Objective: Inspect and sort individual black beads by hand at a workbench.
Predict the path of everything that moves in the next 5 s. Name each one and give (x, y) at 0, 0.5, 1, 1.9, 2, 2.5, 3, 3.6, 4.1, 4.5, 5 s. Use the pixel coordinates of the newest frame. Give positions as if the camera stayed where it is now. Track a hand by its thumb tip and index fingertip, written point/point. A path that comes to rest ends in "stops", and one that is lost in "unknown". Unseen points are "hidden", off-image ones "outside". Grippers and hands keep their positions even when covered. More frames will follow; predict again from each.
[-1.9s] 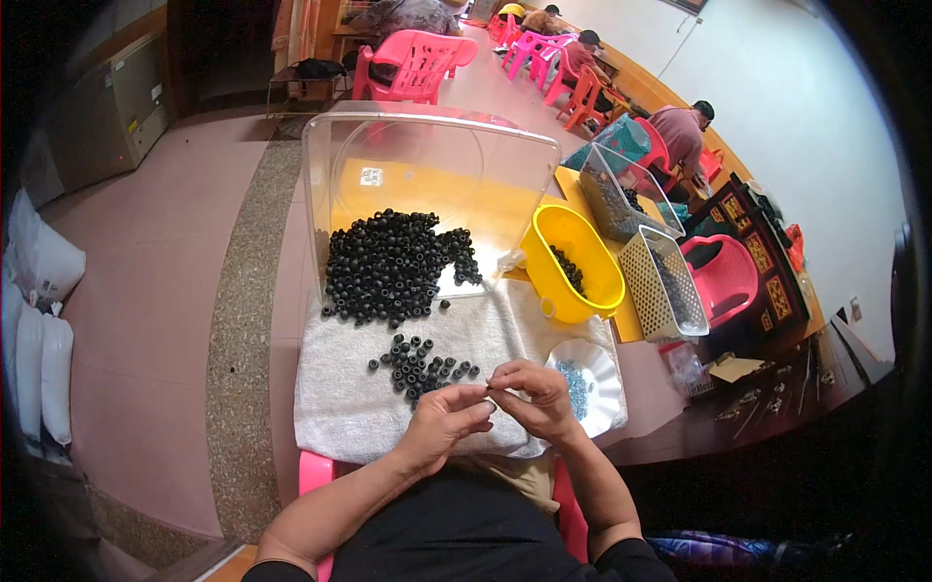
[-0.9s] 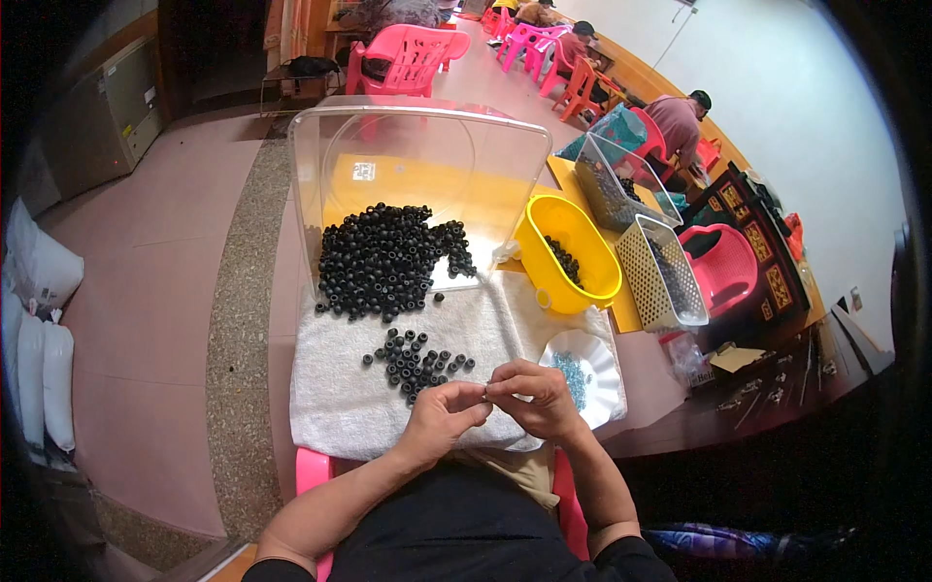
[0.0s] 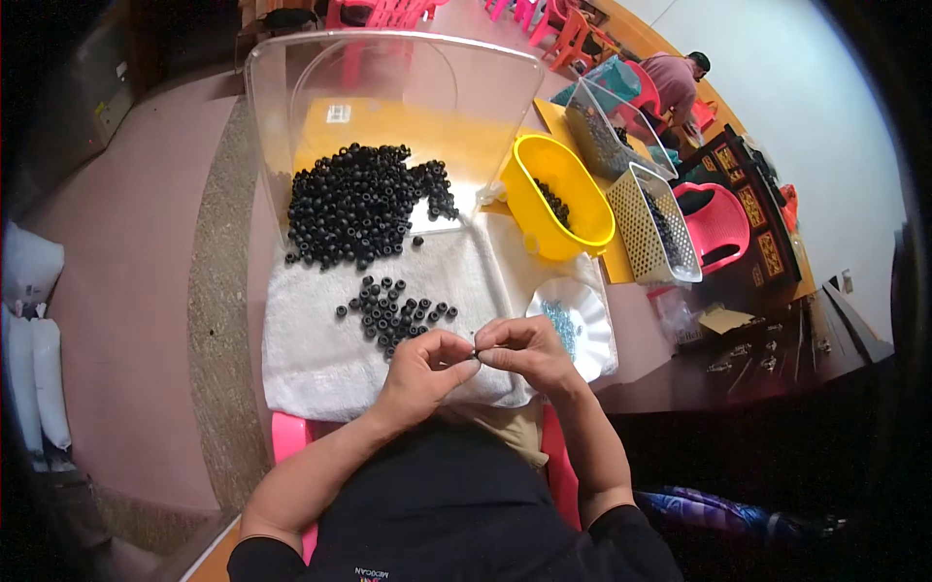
black bead: (475, 352) (471, 354) (470, 351) (478, 347) (521, 305) hidden hidden hidden hidden hidden hidden
black bead: hidden hidden hidden hidden hidden hidden (434, 215) (453, 279) hidden hidden hidden
left hand: (475, 367)/(470, 353) (469, 363)/(466, 353) (466, 360)/(459, 346) (468, 356)/(460, 348) (462, 351)/(456, 348) (466, 356)/(461, 355) (469, 358)/(465, 354) (445, 333)/(444, 329) (453, 342)/(460, 332) (456, 341)/(463, 339) (460, 345)/(459, 353)
right hand: (485, 359)/(481, 351) (481, 361)/(474, 350) (472, 369)/(480, 331) (479, 361)/(481, 341) (522, 315)/(529, 298) (541, 228)/(544, 214) (447, 228)/(442, 220) (456, 286)/(451, 271) (463, 351)/(454, 319) (460, 361)/(459, 327) (465, 363)/(469, 338)

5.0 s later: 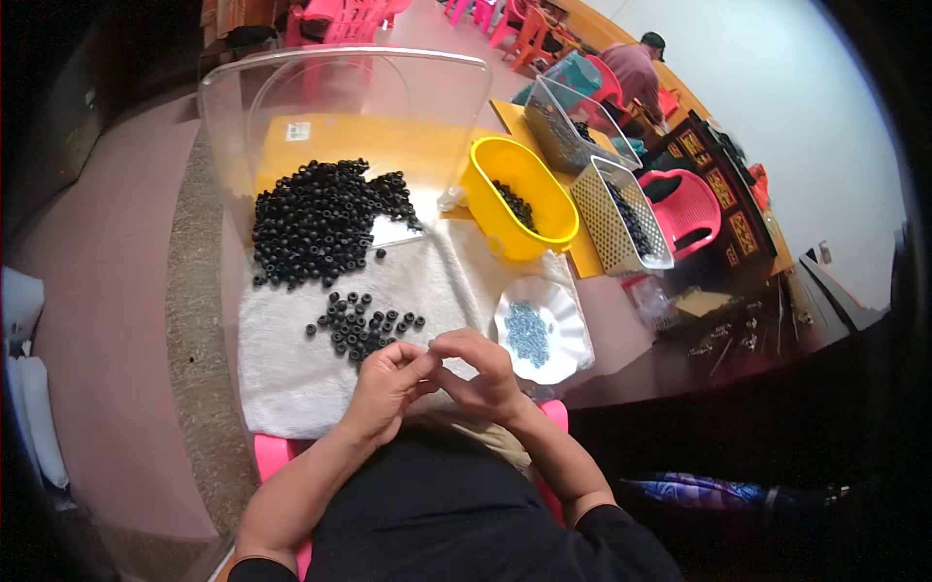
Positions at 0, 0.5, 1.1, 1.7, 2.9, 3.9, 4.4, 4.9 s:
left hand: (429, 353)/(429, 361) (438, 370)/(427, 371) (444, 375)/(442, 371) (453, 389)/(453, 378) (450, 385)/(452, 378) stops
right hand: (436, 370)/(437, 345) (440, 381)/(443, 361) (539, 343)/(537, 328) (555, 333)/(550, 326) (552, 330)/(547, 319) (542, 362)/(541, 353) (541, 358)/(541, 349) (546, 353)/(544, 346)

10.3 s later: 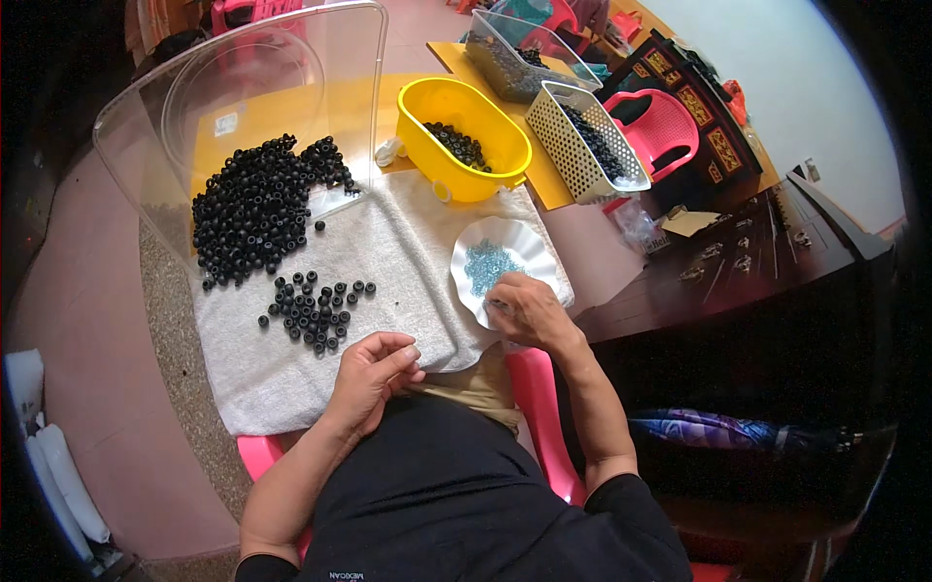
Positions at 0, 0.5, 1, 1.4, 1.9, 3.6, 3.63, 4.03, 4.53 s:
left hand: (410, 348)/(414, 344) (411, 350)/(414, 344) (412, 349)/(414, 344) (412, 348)/(414, 344) (411, 349)/(414, 343) (493, 310)/(495, 309) (494, 309)/(495, 310) (495, 304)/(496, 311) (487, 321)/(487, 320)
right hand: (497, 312)/(495, 301) (495, 306)/(493, 295) (501, 291)/(497, 282) (504, 289)/(504, 282) (507, 288)/(506, 280) (506, 314)/(506, 307) (506, 314)/(505, 307) (504, 312)/(502, 305) (501, 319)/(500, 316)

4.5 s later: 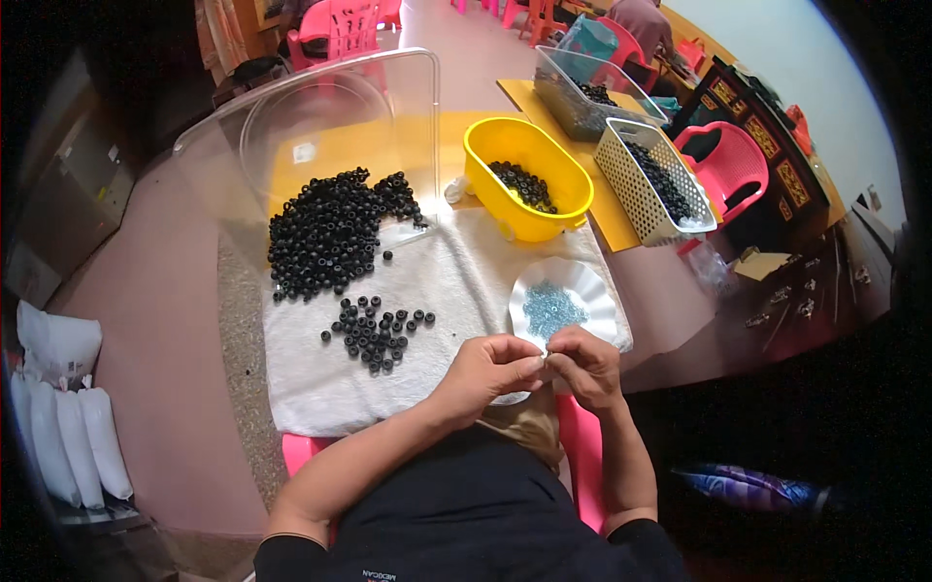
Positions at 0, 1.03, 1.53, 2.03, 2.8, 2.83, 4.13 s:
black bead: (545, 356) (518, 389) (512, 399) (501, 382) hidden hidden hidden
left hand: (535, 359)/(537, 357) (512, 385)/(506, 376) (510, 402)/(503, 389) (496, 381)/(489, 374) (468, 344)/(468, 338) stops
right hand: (553, 358)/(552, 355) (528, 384)/(525, 381) (524, 402)/(519, 396) (509, 392)/(500, 382) (415, 238)/(408, 232) (415, 235)/(409, 230) (393, 210)/(386, 202)

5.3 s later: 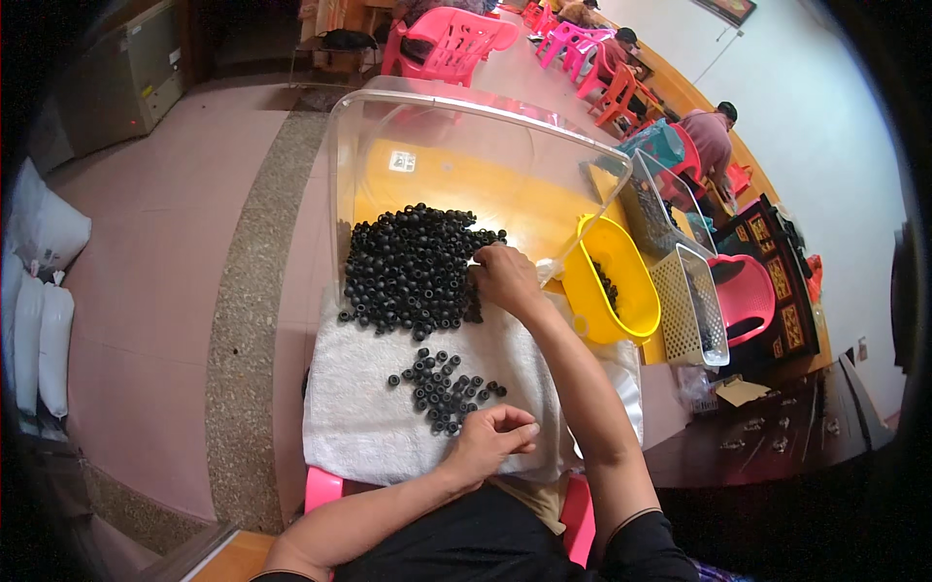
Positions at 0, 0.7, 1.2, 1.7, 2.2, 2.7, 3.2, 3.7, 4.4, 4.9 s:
right hand: (478, 270)/(483, 267) (479, 261)/(479, 242) (481, 256)/(480, 247) (490, 257)/(491, 247) (492, 263)/(492, 256) (500, 283)/(495, 274) (512, 281)/(507, 270) (504, 290)/(497, 275) (491, 248)/(492, 246) (493, 255)/(490, 252)

